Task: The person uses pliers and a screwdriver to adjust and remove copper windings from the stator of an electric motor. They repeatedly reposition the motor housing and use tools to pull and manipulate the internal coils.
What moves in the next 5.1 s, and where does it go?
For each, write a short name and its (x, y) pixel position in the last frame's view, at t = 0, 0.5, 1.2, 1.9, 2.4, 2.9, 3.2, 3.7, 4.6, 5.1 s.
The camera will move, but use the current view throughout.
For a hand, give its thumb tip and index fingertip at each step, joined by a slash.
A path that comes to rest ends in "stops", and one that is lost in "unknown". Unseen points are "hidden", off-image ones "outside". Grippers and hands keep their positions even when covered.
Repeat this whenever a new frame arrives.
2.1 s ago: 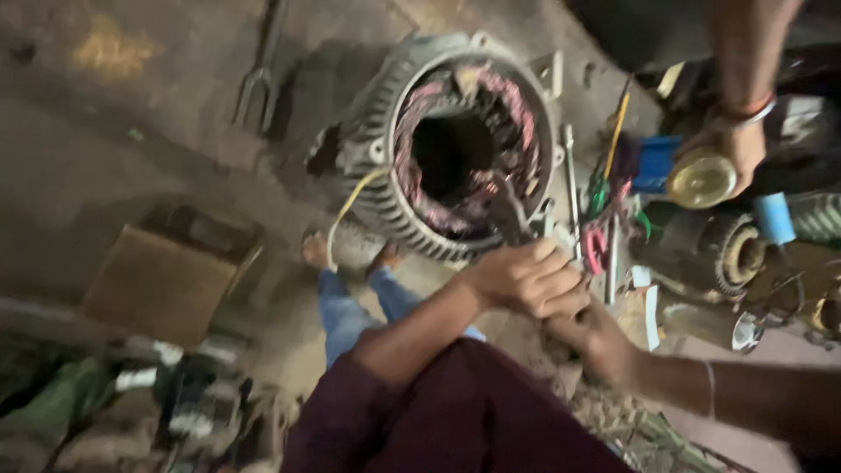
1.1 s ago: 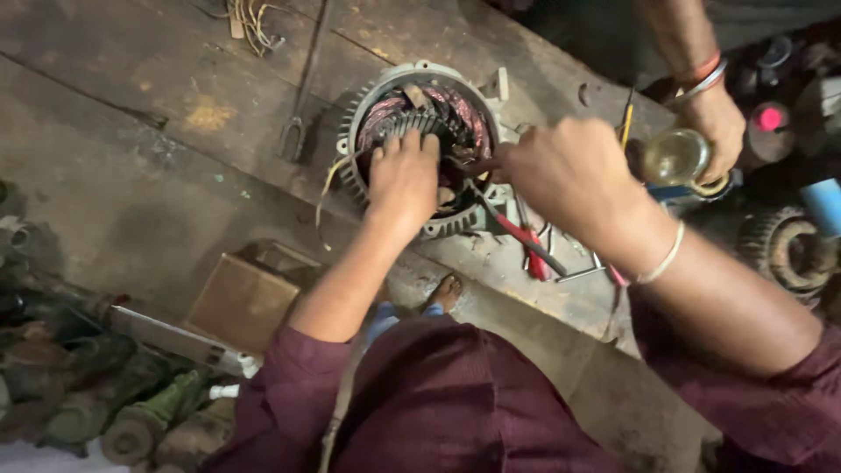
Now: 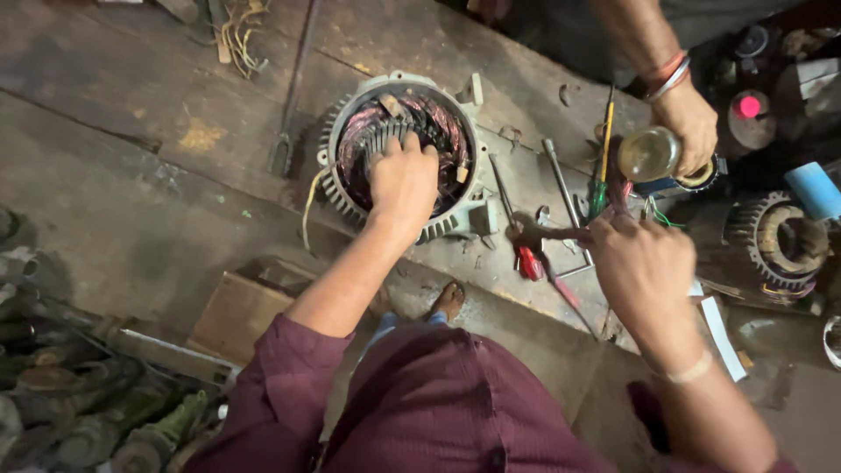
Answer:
grey finned motor stator with copper windings: (401, 155) (401, 155) (412, 154) (412, 163) (398, 162) (397, 160) (398, 193) (392, 201) (437, 100) (431, 110)
large red-handled cutting pliers: (549, 252) (545, 228) (546, 230) (548, 232) (548, 232) (548, 232) (548, 232) (548, 232) hidden hidden
left hand: (426, 175)/(423, 161) (417, 174)/(357, 104) (411, 175)/(369, 123) (318, 140)/(323, 126) (318, 115)/(343, 106) (335, 88)/(363, 85) (316, 164)/(325, 148) (315, 176)/(316, 154) (367, 51)/(351, 52) (360, 94)/(340, 79)
right hand: (596, 234)/(604, 240) (561, 215)/(572, 204) (449, 182)/(461, 122) (522, 221)/(516, 204) (512, 239)/(519, 216) (427, 219)/(434, 194) (469, 214)/(454, 190) (454, 214)/(436, 202) (522, 69)/(512, 58) (522, 76)/(500, 74)

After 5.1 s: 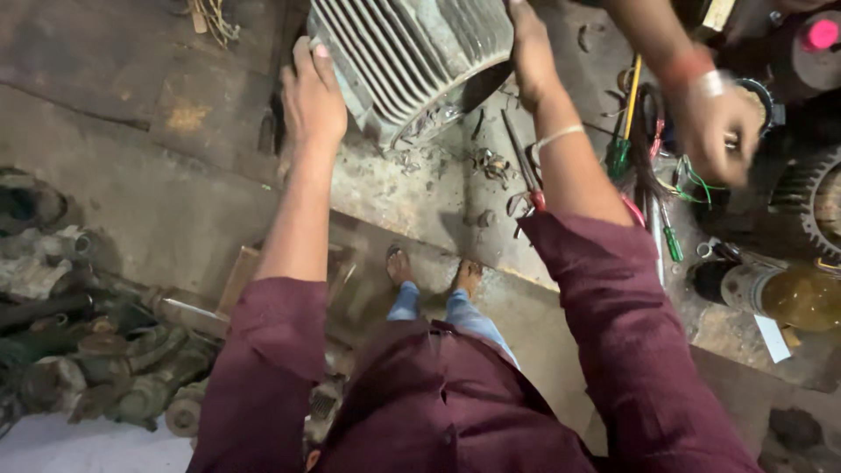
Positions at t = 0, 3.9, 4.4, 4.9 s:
grey finned motor stator with copper windings: (414, 55) hidden hidden (455, 60)
right hand: outside (526, 115)/(537, 80) (487, 62)/(503, 68) (569, 104)/(569, 102)

